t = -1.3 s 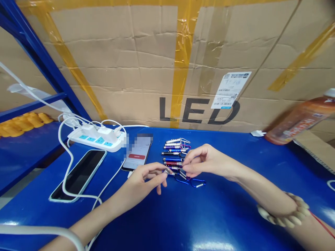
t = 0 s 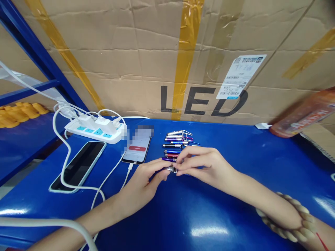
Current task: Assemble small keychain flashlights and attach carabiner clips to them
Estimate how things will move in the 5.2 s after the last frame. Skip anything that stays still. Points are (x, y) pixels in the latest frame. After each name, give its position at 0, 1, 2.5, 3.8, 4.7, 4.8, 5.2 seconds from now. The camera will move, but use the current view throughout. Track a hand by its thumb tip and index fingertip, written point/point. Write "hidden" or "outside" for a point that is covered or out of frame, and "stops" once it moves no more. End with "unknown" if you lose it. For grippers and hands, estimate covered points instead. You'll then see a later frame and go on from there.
blue keychain flashlight: (167, 169) (170, 174) (172, 186) (169, 174) (171, 177) (171, 178) (168, 175)
left hand: (169, 169)/(176, 174) (171, 174)/(177, 182) (182, 186)/(191, 194) (168, 174)/(181, 172) (171, 177)/(176, 183) (170, 177)/(177, 184) (166, 174)/(173, 179)
right hand: (179, 172)/(175, 174) (178, 177)/(179, 179) (188, 186)/(188, 194) (170, 178)/(184, 182) (179, 180)/(181, 183) (177, 182)/(181, 185) (170, 178)/(182, 181)

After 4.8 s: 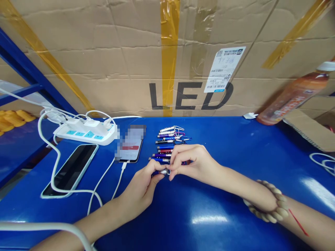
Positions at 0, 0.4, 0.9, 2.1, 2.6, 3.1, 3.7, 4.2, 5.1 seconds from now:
blue keychain flashlight: (161, 172) (158, 170) (158, 166) (161, 174) (158, 172) (157, 169) (154, 166) (159, 171) (160, 164)
left hand: (161, 171)/(167, 177) (157, 168)/(163, 172) (158, 166)/(168, 162) (164, 173)/(171, 176) (161, 172)/(167, 172) (160, 170)/(162, 169) (160, 166)/(168, 159) (163, 170)/(171, 177) (164, 162)/(166, 170)
right hand: (166, 175)/(171, 177) (160, 172)/(173, 173) (160, 169)/(170, 170) (167, 171)/(172, 177) (164, 169)/(171, 174) (159, 169)/(172, 173) (162, 167)/(163, 162) (167, 176)/(171, 179) (170, 164)/(160, 158)

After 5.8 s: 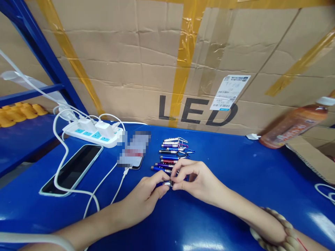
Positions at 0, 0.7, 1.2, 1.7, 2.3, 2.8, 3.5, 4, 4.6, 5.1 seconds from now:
blue keychain flashlight: (164, 183) (164, 181) (166, 180) (162, 178) (165, 184) (165, 184) (168, 188) (167, 185) (170, 190) (170, 194)
left hand: (168, 182)/(169, 192) (161, 179)/(165, 186) (166, 179)/(175, 178) (167, 177)/(170, 180) (167, 184)/(169, 192) (164, 184)/(170, 189) (166, 188)/(178, 185) (167, 186)/(176, 187) (171, 192)/(177, 200) (169, 192)/(177, 200)
right hand: (168, 187)/(176, 190) (164, 183)/(171, 186) (168, 183)/(175, 189) (170, 182)/(168, 173) (173, 183)/(172, 191) (167, 184)/(181, 194) (168, 188)/(181, 196) (179, 189)/(174, 183) (179, 190)/(178, 198) (176, 194)/(177, 201)

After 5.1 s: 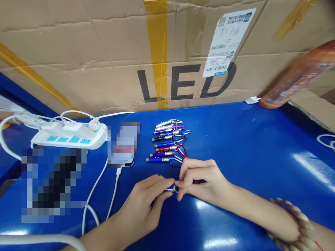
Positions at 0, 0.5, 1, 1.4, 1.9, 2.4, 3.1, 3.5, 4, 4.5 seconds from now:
blue keychain flashlight: (170, 189) (168, 184) (168, 182) (169, 182) (165, 184) (167, 182) (169, 186) (169, 187) (171, 190) (168, 185)
left hand: (168, 187)/(178, 193) (164, 182)/(174, 181) (167, 180)/(175, 178) (169, 182)/(178, 176) (167, 183)/(177, 183) (172, 181)/(175, 192) (170, 185)/(175, 194) (171, 186)/(175, 196) (170, 191)/(176, 199) (166, 186)/(175, 184)
right hand: (176, 188)/(178, 195) (168, 185)/(185, 192) (168, 185)/(180, 188) (169, 189)/(181, 187) (178, 185)/(172, 187) (182, 176)/(176, 181) (181, 182)/(178, 186) (181, 186)/(179, 188) (178, 196)/(180, 200) (169, 188)/(188, 192)

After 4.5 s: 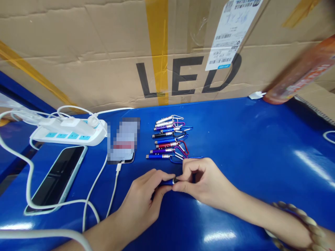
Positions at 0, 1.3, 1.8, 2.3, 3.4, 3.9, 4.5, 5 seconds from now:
blue keychain flashlight: (168, 182) (168, 180) (167, 176) (170, 181) (169, 195) (173, 196) (170, 192) (169, 181)
left hand: (166, 183)/(175, 181) (170, 180)/(177, 178) (171, 179)/(174, 162) (170, 182)/(176, 188) (180, 191)/(178, 210) (181, 194)/(183, 209) (178, 193)/(173, 200) (174, 182)/(179, 180)
right hand: (170, 185)/(188, 189) (172, 186)/(182, 183) (175, 175)/(172, 174) (176, 178)/(175, 188) (181, 189)/(182, 191) (183, 189)/(188, 191) (179, 198)/(181, 190) (177, 186)/(180, 179)

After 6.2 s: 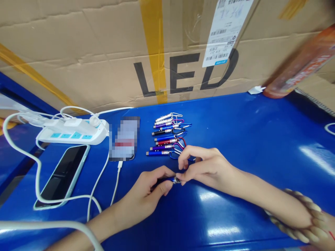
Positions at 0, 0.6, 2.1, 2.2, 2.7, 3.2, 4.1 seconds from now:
left hand: (173, 180)/(178, 186) (167, 178)/(169, 183) (169, 175)/(180, 172) (169, 174)/(179, 172) (174, 181)/(181, 185) (168, 179)/(170, 186) (167, 177)/(171, 178)
right hand: (182, 176)/(183, 185) (175, 176)/(183, 182) (171, 178)/(183, 171) (174, 176)/(180, 164) (183, 177)/(182, 185) (174, 181)/(184, 186) (172, 184)/(183, 179)

